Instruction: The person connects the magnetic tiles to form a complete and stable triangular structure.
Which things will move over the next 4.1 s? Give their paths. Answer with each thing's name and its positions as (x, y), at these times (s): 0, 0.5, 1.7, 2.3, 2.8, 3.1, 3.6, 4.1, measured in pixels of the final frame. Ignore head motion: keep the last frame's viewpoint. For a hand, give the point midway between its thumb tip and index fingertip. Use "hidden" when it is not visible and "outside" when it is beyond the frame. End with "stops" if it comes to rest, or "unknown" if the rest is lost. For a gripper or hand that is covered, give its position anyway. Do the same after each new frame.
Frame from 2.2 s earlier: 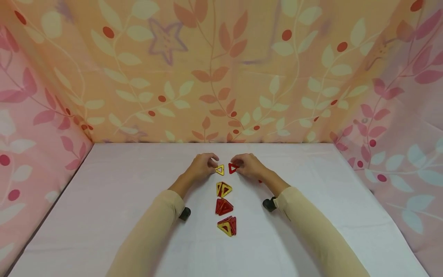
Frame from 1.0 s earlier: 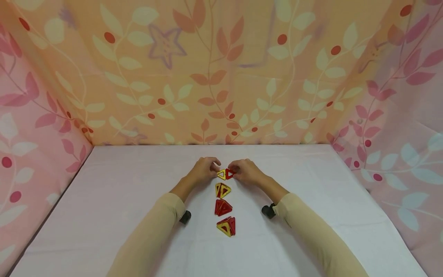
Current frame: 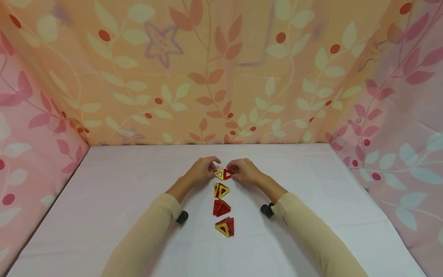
left hand: (217, 170) (219, 167) (225, 167) stops
right hand: (227, 174) (228, 173) (228, 174) (233, 169) (250, 164) (250, 163) (248, 162) (245, 164)

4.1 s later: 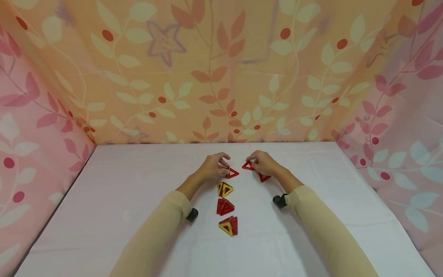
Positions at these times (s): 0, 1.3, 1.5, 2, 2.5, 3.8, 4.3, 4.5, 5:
red triangular magnetic tile: (248, 165) (238, 166) (237, 166) (235, 168) (234, 167) (234, 168) stops
right hand: (249, 163) (238, 165) (238, 165) (235, 166) (234, 167) (234, 165) (234, 171) stops

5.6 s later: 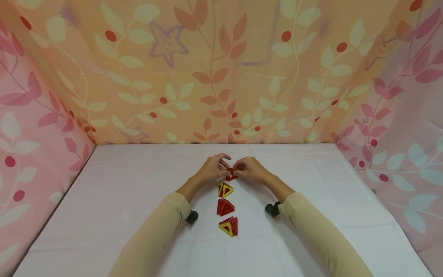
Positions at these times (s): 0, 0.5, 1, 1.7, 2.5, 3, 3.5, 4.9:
red triangular magnetic tile: (262, 180) (262, 180) (262, 180) (262, 180) (258, 177) (251, 177) (243, 175) (237, 175)
right hand: (232, 173) (233, 172) (240, 169) (267, 175) (258, 177) (251, 176) (242, 176) (237, 174)

